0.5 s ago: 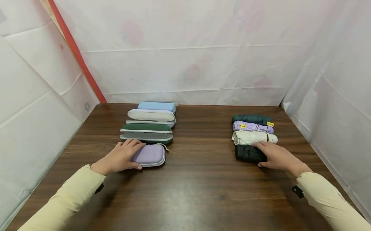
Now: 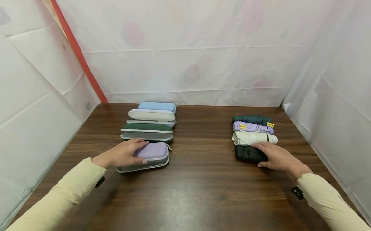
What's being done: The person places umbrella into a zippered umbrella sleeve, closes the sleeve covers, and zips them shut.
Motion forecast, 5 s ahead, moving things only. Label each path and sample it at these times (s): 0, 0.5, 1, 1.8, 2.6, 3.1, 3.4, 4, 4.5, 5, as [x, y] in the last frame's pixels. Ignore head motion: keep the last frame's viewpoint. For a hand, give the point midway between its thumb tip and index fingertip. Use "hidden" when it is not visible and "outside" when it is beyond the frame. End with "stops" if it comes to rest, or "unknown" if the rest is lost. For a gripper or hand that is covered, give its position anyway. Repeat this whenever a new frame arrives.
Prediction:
lavender zippered case: [144, 157] [159, 159] [184, 157] [200, 155] [199, 154] [200, 154] [201, 154] stops
black folded umbrella: [257, 154] [257, 154] [257, 154] [257, 155] [237, 157] [220, 158] [212, 159] [202, 159] [201, 160] [203, 165]
left hand: [142, 153] [160, 151] [186, 146] [202, 145] [200, 143] [202, 144] [204, 144] [205, 144] [205, 145] [207, 150]
right hand: [250, 156] [250, 156] [250, 156] [251, 155] [231, 158] [216, 159] [207, 160] [198, 159] [201, 160] [215, 149]

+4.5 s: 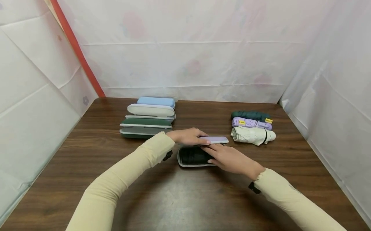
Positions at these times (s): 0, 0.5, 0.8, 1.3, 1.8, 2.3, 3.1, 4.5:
left hand: [206, 141] [207, 146] [206, 151] [204, 155] [200, 145] [192, 145] [183, 143] [177, 154]
right hand: [201, 155] [215, 144] [208, 153] [207, 159] [206, 162] [206, 161] [202, 160] [198, 159]

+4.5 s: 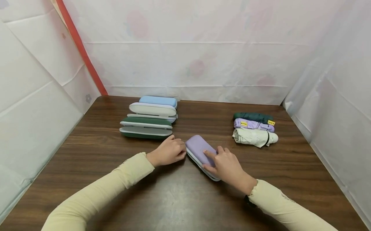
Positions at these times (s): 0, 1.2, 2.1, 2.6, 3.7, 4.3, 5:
left hand: [178, 154] [185, 153] [180, 155] [175, 156] [176, 165] [179, 166] [184, 155]
right hand: [198, 160] [201, 157] [204, 158] [204, 156] [205, 156] [209, 157] [219, 157]

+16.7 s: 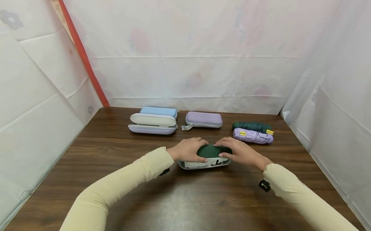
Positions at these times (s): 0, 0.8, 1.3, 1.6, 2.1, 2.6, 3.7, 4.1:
left hand: [204, 153] [199, 160] [196, 158] [178, 149] [184, 149] [197, 158] stops
right hand: [212, 152] [210, 156] [202, 159] [200, 159] [201, 159] [200, 148] [216, 148] [218, 149]

